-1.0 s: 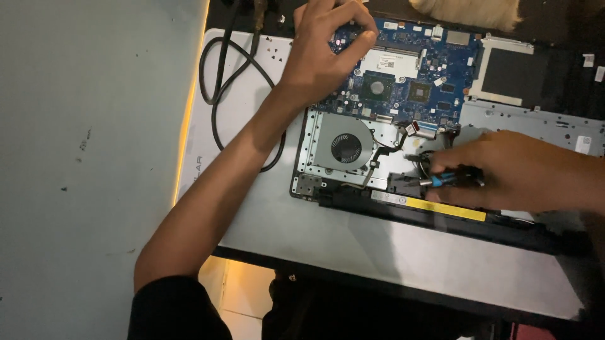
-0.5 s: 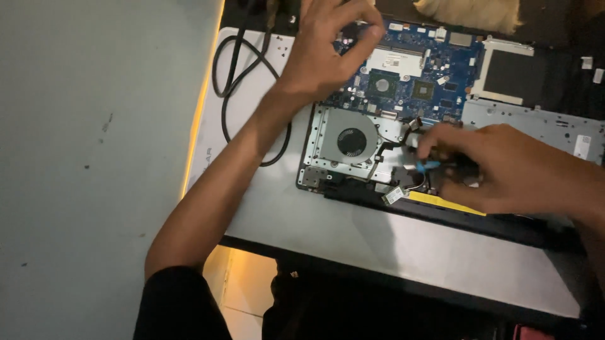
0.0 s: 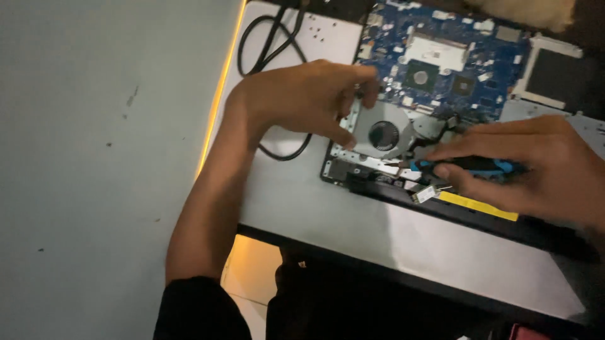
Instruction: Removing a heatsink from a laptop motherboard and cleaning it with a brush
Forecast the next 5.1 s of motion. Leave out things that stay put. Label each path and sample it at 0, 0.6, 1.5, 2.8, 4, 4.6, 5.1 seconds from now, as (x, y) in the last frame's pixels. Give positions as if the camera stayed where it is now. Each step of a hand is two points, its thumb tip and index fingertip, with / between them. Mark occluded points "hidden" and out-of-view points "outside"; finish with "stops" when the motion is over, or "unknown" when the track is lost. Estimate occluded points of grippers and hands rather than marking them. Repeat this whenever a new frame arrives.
blue and black screwdriver: (458, 167) (418, 152) hidden hidden (375, 143) (384, 142) (377, 151)
left hand: (350, 148)/(364, 109) (351, 165)/(365, 114) (354, 159)/(365, 112) (348, 123)/(350, 137) (374, 105)/(373, 101) (360, 113)/(366, 118) (354, 161)/(353, 149)
right hand: (444, 182)/(426, 154) (404, 166)/(397, 147) (384, 149)/(416, 158) (398, 142)/(389, 146) (382, 164)/(357, 116) (391, 165)/(367, 92) (385, 156)/(374, 106)

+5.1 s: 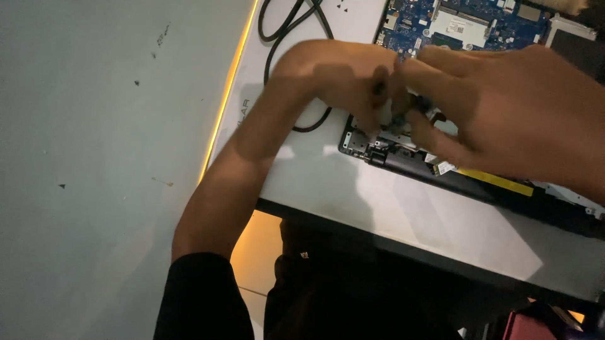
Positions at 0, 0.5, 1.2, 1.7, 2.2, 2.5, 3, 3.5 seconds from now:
left hand: (373, 133)/(373, 120) (380, 132)/(392, 121) (385, 134)/(382, 128) (376, 123)/(377, 114) (378, 130)/(370, 118) (376, 128)/(366, 115) (385, 124)/(371, 122) (341, 3)/(342, 8)
right hand: (409, 123)/(400, 73) (407, 132)/(399, 71) (413, 133)/(401, 86) (411, 149)/(395, 82) (428, 137)/(400, 97) (414, 143)/(399, 92) (409, 126)/(402, 83) unknown

